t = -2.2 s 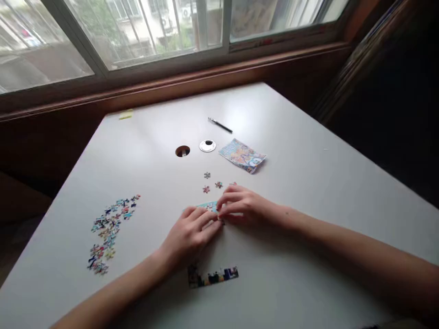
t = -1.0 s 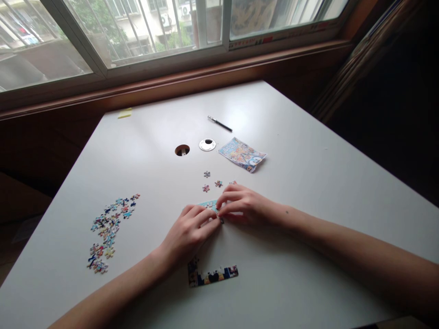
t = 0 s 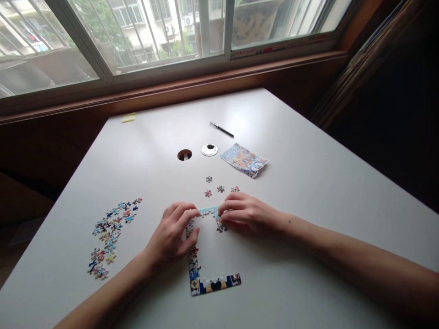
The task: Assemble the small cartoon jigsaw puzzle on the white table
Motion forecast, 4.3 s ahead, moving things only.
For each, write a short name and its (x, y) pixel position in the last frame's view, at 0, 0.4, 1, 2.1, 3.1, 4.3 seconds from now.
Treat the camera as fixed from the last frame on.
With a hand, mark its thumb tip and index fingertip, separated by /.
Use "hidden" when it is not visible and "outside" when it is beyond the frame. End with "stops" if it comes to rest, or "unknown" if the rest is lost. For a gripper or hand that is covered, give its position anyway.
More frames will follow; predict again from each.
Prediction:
orange and blue puzzle piece: (235, 189) (235, 189) (230, 189) (230, 188) hidden (230, 197)
right hand: (227, 223)/(223, 225) (230, 210)/(224, 211) (236, 190)/(233, 190) (234, 190)/(233, 186) (218, 189)/(215, 188) (202, 179)/(202, 179)

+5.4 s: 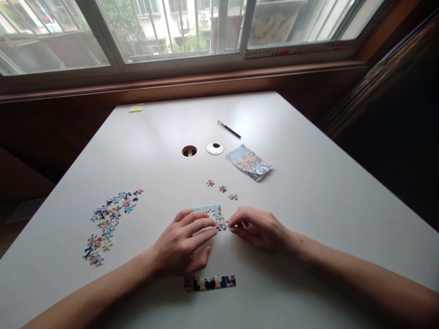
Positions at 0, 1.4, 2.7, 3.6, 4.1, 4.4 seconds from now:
pale grey puzzle piece: (227, 224) (223, 232) stops
left hand: (206, 246)/(221, 234) (208, 248)/(222, 232) (208, 247)/(223, 231) (206, 245)/(220, 236) (200, 234)/(211, 231) (201, 234)/(211, 232)
right hand: (237, 230)/(233, 228) (232, 237)/(227, 241) (233, 238)/(227, 238) (241, 196)/(237, 189) (239, 200)/(237, 199) (239, 200)/(237, 198)

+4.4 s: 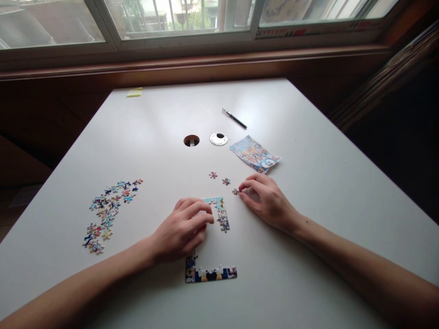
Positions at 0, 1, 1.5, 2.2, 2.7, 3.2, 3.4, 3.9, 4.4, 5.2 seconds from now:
orange and blue puzzle piece: (235, 191) (235, 193) (225, 230) stops
left hand: (203, 227)/(213, 225) (203, 227)/(213, 227) (205, 240)/(224, 232) (207, 244)/(226, 235) (207, 244)/(226, 235) (208, 244)/(228, 233) (209, 246)/(224, 235) (189, 206)/(191, 207) (185, 216)/(184, 215) (180, 215)/(178, 212)
right hand: (243, 193)/(240, 191) (243, 194)/(240, 192) (234, 232)/(230, 231) (233, 234)/(230, 234) (233, 235)/(229, 235) (237, 236)/(232, 238) (238, 234)/(233, 233) (244, 202)/(243, 203) (245, 203)/(241, 203) (241, 202)/(238, 201)

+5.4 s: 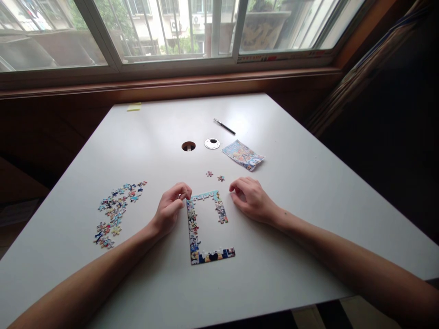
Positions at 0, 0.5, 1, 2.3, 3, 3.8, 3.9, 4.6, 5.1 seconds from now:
dark multicolored puzzle piece: (221, 178) (221, 178) (225, 180) (227, 215) (225, 226) stops
left hand: (184, 205)/(180, 202) (184, 205)/(182, 202) (187, 206)/(188, 203) (216, 232)/(226, 221) (216, 229)/(221, 229) (213, 230)/(224, 224) (213, 230)/(226, 223) (214, 235)/(227, 227) (215, 234)/(228, 226)
right hand: (235, 194)/(232, 193) (230, 182)/(222, 175) (228, 183)/(226, 182) (236, 217)/(226, 215) (233, 230)/(225, 221) (234, 228)/(229, 224) stops

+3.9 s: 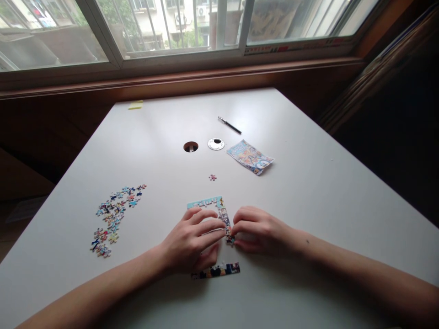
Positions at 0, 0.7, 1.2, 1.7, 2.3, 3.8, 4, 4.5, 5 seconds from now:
left hand: (216, 242)/(230, 235) (217, 247)/(231, 239) (217, 247)/(232, 239) (218, 247)/(231, 239) (217, 248)/(231, 237) (196, 266)/(197, 211) (197, 272)/(199, 213) stops
right hand: (238, 240)/(233, 236) (237, 239)/(232, 235) (237, 238)/(232, 236) (237, 239)/(230, 235) (238, 238)/(232, 237) (237, 241)/(229, 232) (237, 227)/(230, 217) (235, 241)/(223, 218) (235, 241)/(226, 216)

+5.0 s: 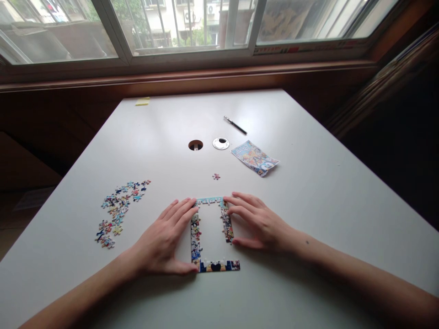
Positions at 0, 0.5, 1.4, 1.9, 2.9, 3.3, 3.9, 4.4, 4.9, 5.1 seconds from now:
pink puzzle piece: (216, 176) (216, 176) (216, 176) (216, 176) (236, 226) (238, 228) (238, 229) (237, 246) stops
left hand: (197, 269)/(201, 209) (196, 268)/(202, 210) (196, 268)/(203, 210) (197, 262)/(201, 210) (188, 233)/(197, 219) (184, 229)/(190, 225) (183, 232)/(188, 230) (183, 232)/(188, 231) (205, 246)/(206, 246) (227, 254)/(225, 242)
right hand: (236, 240)/(229, 215) (240, 262)/(230, 224) (240, 262)/(229, 224) (244, 217)/(237, 204) (242, 228)/(237, 222) (244, 233)/(238, 227) (243, 235)/(240, 229) (244, 250)/(240, 247) stops

